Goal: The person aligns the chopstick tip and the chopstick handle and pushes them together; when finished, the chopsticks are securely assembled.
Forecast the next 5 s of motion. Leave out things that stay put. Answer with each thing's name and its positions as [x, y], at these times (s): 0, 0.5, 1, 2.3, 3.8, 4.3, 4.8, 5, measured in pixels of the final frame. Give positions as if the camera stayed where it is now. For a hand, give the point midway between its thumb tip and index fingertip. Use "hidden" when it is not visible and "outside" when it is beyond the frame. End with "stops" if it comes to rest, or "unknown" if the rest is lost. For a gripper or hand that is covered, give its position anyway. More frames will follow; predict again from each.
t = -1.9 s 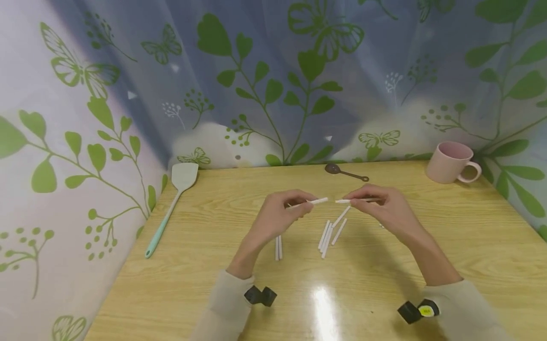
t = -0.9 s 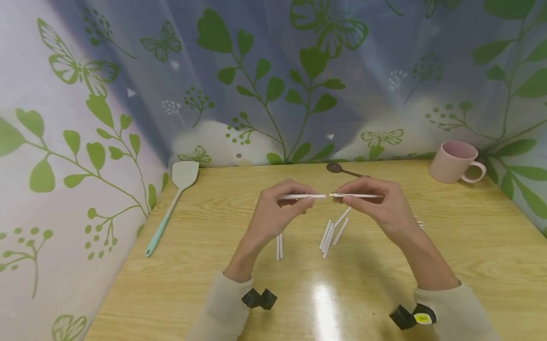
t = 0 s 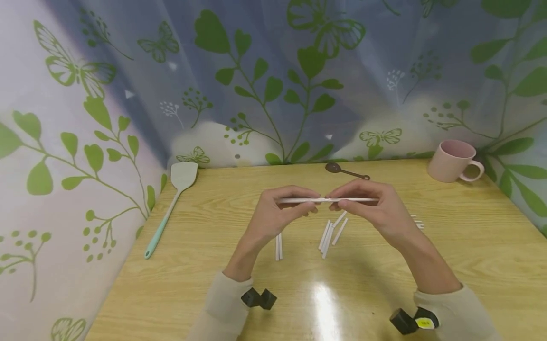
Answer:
white chopstick handle: [300, 200] [301, 202] [306, 204] [308, 206] [303, 235] [301, 240] [295, 240] [295, 241]
white chopstick tip: [351, 200] [351, 201] [352, 202] [355, 204] [319, 201] [308, 205] [301, 209] [299, 210]
left hand: [313, 199] [317, 202] [320, 203] [323, 204] [306, 222] [303, 226] [297, 223] [297, 222]
right hand: [333, 197] [333, 199] [331, 201] [331, 203] [312, 193] [304, 196] [298, 200] [297, 201]

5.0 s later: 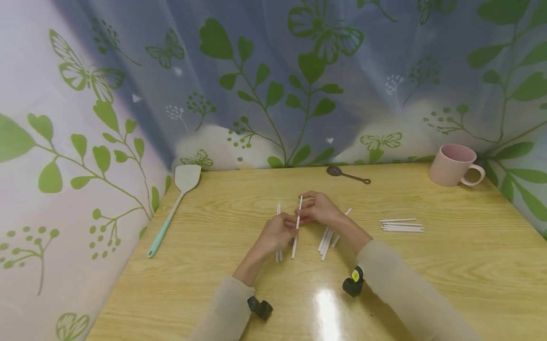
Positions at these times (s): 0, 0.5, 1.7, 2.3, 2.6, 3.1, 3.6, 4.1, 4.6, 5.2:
white chopstick handle: [336, 242] [336, 242] [336, 242] [336, 242] [336, 242] [343, 227] [350, 236] [351, 248] [355, 255] [356, 259]
white chopstick tip: [403, 231] [403, 231] [403, 231] [403, 231] [403, 231] [401, 231] [400, 230] [403, 236] [410, 247] [410, 248]
left hand: [297, 223] [296, 221] [296, 218] [314, 221] [327, 223] [342, 223] [352, 230] [353, 242] [353, 248] [351, 251]
right hand: [297, 203] [299, 202] [299, 210] [330, 202] [348, 205] [384, 208] [397, 213] [398, 217] [399, 229] [403, 241]

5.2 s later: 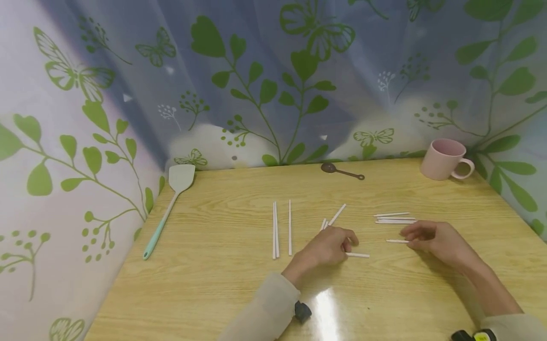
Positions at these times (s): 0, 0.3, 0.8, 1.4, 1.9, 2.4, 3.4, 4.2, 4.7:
white chopstick handle: [352, 254] [353, 251] [351, 238] [343, 227] [337, 219] [327, 207] [313, 197] stops
white chopstick tip: [403, 242] [407, 239] [413, 232] [402, 236] [393, 222] [370, 191] [360, 192] stops
left hand: [347, 246] [347, 245] [347, 234] [342, 222] [344, 217] [337, 204] [325, 197] stops
right hand: [397, 235] [399, 234] [403, 222] [394, 230] [386, 217] [364, 188] [348, 192] [346, 195] [344, 196]

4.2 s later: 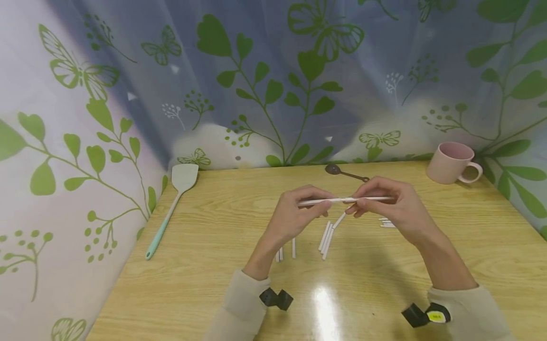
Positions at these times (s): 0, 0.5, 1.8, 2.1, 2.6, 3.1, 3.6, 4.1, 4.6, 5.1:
white chopstick handle: [320, 201] [324, 202] [324, 204] [323, 204] [319, 202] [335, 201] [330, 211] [315, 238] [309, 246] [304, 244]
white chopstick tip: [368, 199] [368, 199] [365, 204] [364, 204] [361, 201] [364, 192] [350, 188] [324, 198] [311, 208] [308, 210]
left hand: [330, 200] [333, 201] [335, 204] [334, 204] [329, 200] [323, 199] [321, 213] [312, 223] [304, 227] [300, 223]
right hand: [353, 198] [351, 199] [346, 203] [344, 203] [343, 201] [346, 195] [338, 187] [320, 189] [309, 196] [307, 196]

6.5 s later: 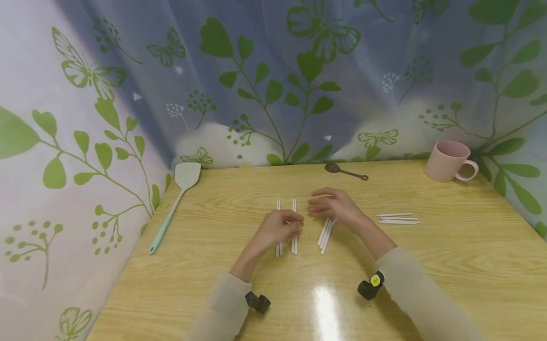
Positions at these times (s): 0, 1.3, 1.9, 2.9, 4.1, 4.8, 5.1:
white chopstick handle: hidden [343, 211] [355, 218] [355, 216] [337, 213] [319, 207] [311, 202]
white chopstick tip: [398, 223] [398, 223] [399, 225] [397, 228] [392, 219] [360, 201] [351, 201]
left hand: [301, 220] [339, 206] [347, 215] [349, 214] [338, 211] [329, 206] [323, 203]
right hand: [313, 194] [390, 208] [397, 215] [390, 223] [382, 215] [355, 196] [347, 198]

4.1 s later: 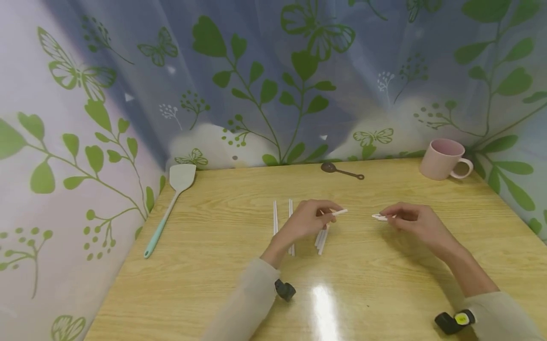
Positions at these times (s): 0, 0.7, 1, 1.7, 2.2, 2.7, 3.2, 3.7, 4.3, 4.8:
white chopstick handle: [333, 214] [317, 210] [310, 206] stops
white chopstick tip: [388, 219] [356, 202] [348, 201] stops
left hand: [335, 211] [325, 207] [319, 203] [314, 201] [315, 199] [317, 201] [320, 202] [320, 202] [321, 204] [318, 200]
right hand: [379, 214] [351, 196] [343, 198] [337, 195] [335, 192] [330, 200] [329, 200] [328, 201] [329, 202] [333, 198]

